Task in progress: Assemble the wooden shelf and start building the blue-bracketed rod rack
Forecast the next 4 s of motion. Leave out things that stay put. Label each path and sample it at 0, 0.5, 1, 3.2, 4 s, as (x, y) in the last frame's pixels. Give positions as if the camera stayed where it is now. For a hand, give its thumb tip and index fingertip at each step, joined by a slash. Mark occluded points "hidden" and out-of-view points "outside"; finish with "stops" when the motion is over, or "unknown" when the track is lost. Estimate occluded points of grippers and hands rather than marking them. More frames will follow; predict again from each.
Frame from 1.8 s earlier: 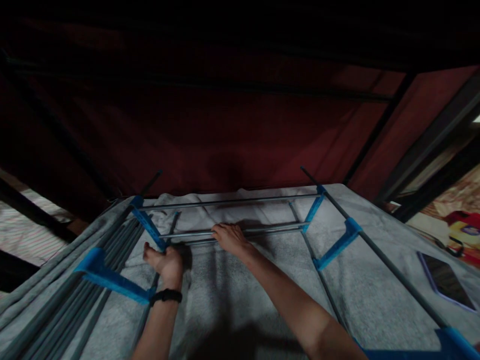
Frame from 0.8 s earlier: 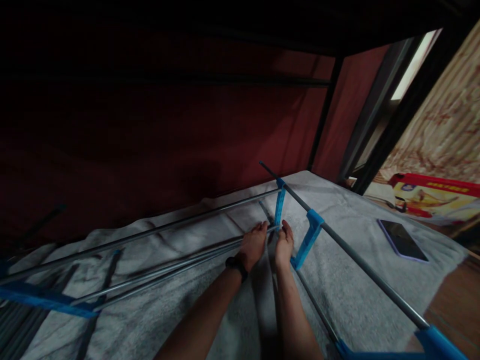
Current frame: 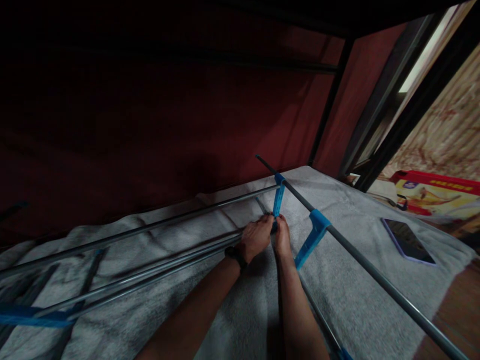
metal rod rack with blue brackets: (195, 252) (195, 251) (193, 248) (177, 260) (186, 255)
gray metal rod: (195, 260) (195, 260) (193, 262) (174, 275) (177, 275)
left hand: (270, 227)/(275, 223) (277, 222)/(274, 217) (272, 220)/(269, 223) (55, 327)/(41, 318) (70, 333)/(60, 319)
right hand: (279, 220)/(274, 215) (280, 215)/(273, 216) (277, 214)/(271, 217) (147, 278)/(143, 267) (133, 295)/(119, 288)

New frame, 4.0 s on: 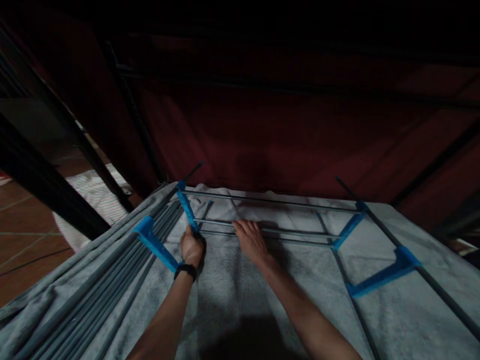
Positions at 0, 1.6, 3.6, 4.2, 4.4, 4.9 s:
metal rod rack with blue brackets: (263, 229) (267, 230) (274, 232) (268, 230) (270, 230) (273, 230)
gray metal rod: (263, 238) (267, 239) (274, 238) (269, 237) (271, 237) (278, 237)
left hand: (198, 238)/(195, 228) (200, 239)/(197, 230) (206, 243)/(199, 236) (209, 243)/(202, 235) unknown
right hand: (239, 236)/(231, 227) (238, 238)/(234, 235) (236, 238)/(235, 240) (235, 238)/(235, 240) (249, 241)/(245, 236) (352, 261)/(357, 250)

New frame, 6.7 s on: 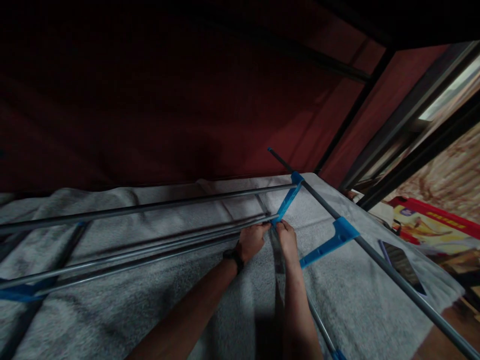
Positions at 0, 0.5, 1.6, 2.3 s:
metal rod rack with blue brackets: (187, 241) (181, 242) stops
gray metal rod: (187, 249) (182, 252) (179, 253) (182, 257)
left hand: (261, 233)/(273, 224) (260, 232)/(271, 224) (257, 234)/(266, 229) (19, 342)/(4, 325)
right hand: (278, 224)/(272, 223) (278, 225)/(272, 228) (272, 228)/(267, 224) (268, 231)/(269, 227)

